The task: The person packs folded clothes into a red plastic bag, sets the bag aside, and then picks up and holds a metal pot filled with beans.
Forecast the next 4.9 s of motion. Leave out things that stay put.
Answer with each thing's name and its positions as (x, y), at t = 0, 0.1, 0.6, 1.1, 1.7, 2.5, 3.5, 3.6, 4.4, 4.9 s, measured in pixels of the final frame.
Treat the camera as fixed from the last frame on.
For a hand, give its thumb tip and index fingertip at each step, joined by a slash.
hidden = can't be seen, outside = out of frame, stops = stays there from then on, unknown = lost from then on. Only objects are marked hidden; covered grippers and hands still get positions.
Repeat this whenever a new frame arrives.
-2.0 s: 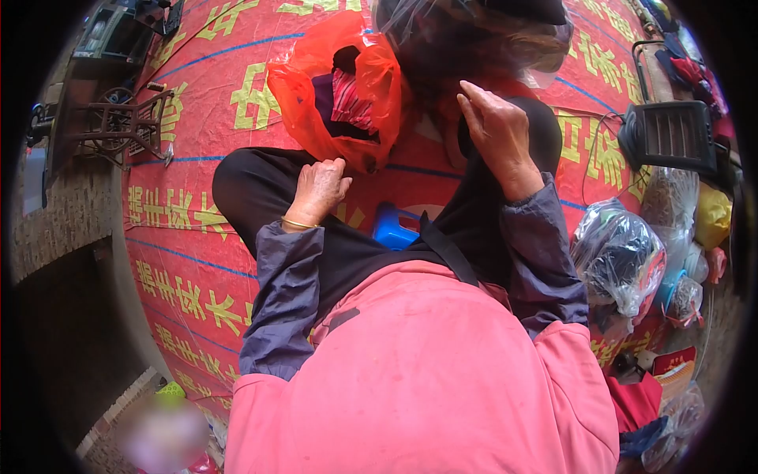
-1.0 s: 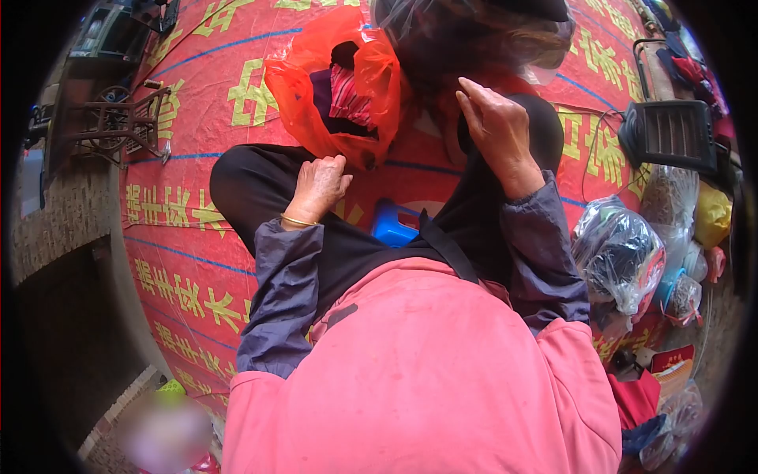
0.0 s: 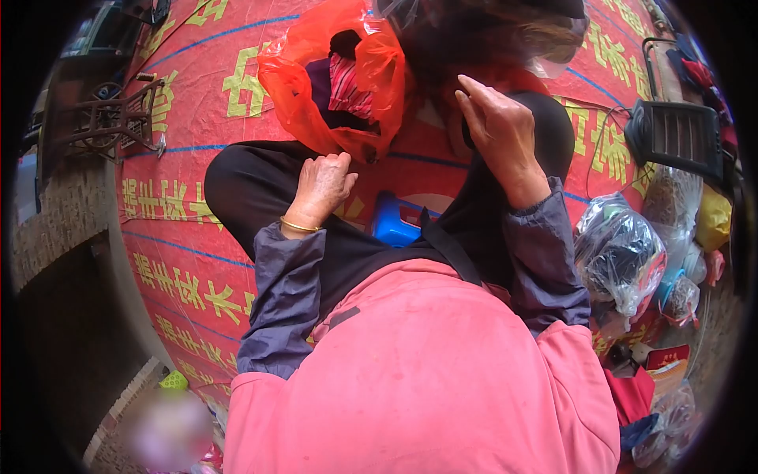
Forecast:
red plastic bag of folded clothes: (335, 78) (335, 78) (335, 78) (335, 78) (335, 78) (335, 78) (342, 84) (341, 83) (339, 89) (342, 95)

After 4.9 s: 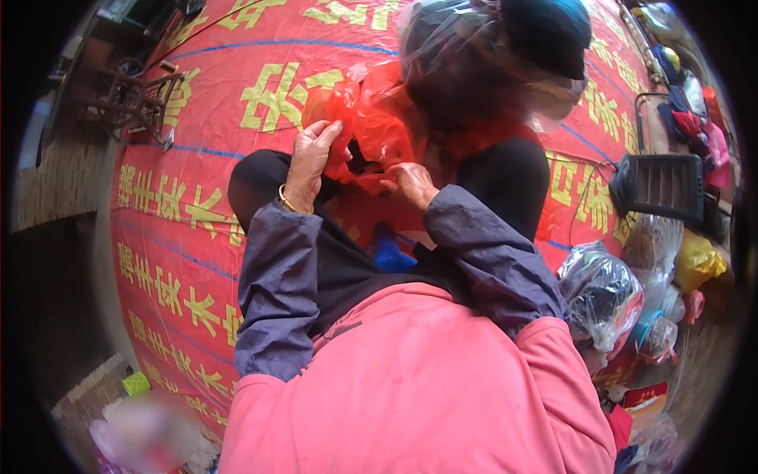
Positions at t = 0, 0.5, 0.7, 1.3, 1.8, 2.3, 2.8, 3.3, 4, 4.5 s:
red plastic bag of folded clothes: (364, 127) (376, 127) (378, 128) (365, 118) (335, 94) (327, 69) (347, 69) (316, 89) (317, 78) (317, 78)
left hand: (340, 120)/(344, 126) (398, 145)/(370, 142) (397, 119)/(389, 124) (369, 84)/(374, 86) (312, 33)/(314, 34) outside (333, 26)/(334, 32) (246, 113)/(248, 116) (294, 207)/(300, 217) (300, 208)/(299, 219)
right hand: (381, 186)/(388, 176) (411, 239)/(411, 222) (416, 247)/(422, 243) (423, 239)/(429, 239) (407, 224)/(408, 209) (403, 216)/(403, 202) (400, 213)/(399, 199) (394, 225)/(391, 214) (395, 217)/(394, 202) (383, 208)/(379, 195)

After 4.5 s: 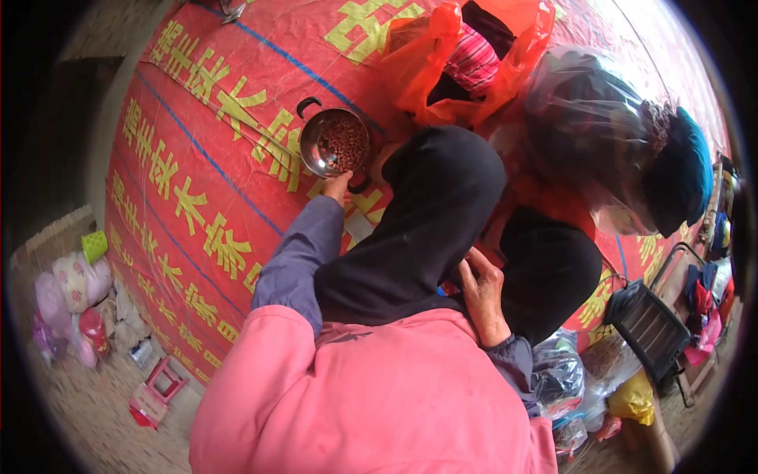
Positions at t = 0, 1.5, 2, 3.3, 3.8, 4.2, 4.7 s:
metal pot of beans with black handles: (334, 143) (303, 116) (567, 222) (587, 348) (598, 352) (614, 360) (619, 361)
left hand: (351, 170)/(342, 176) (303, 165)/(310, 162) (488, 256)/(498, 248) (528, 354)/(524, 321) (500, 314)/(501, 292) (512, 241)/(512, 224) (491, 189)/(485, 167)
right hand: (462, 261)/(463, 243) (470, 248)/(468, 236) (532, 315)/(558, 291) (544, 340)/(528, 321) (561, 352)/(548, 335) (567, 358)/(550, 348) (571, 359)/(552, 347)

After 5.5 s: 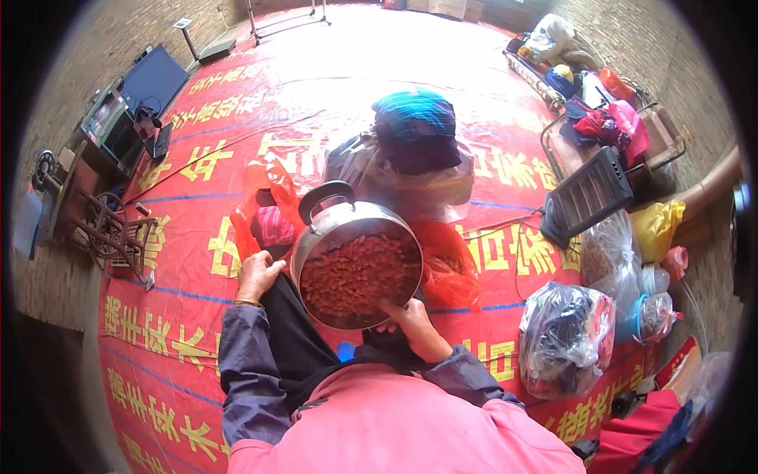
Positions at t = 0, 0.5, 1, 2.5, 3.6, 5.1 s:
metal pot of beans with black handles: (356, 265) (355, 275) (359, 272) (353, 271) (389, 248) (387, 249)
left hand: (283, 262)/(270, 266) (272, 259)/(266, 264) (240, 277)/(238, 283) (256, 263)/(251, 269) stops
right hand: (383, 299)/(378, 307) (385, 308)/(379, 315) (385, 308)/(380, 312) (376, 302)/(372, 312) (403, 289)/(393, 300) (401, 288)/(391, 299)

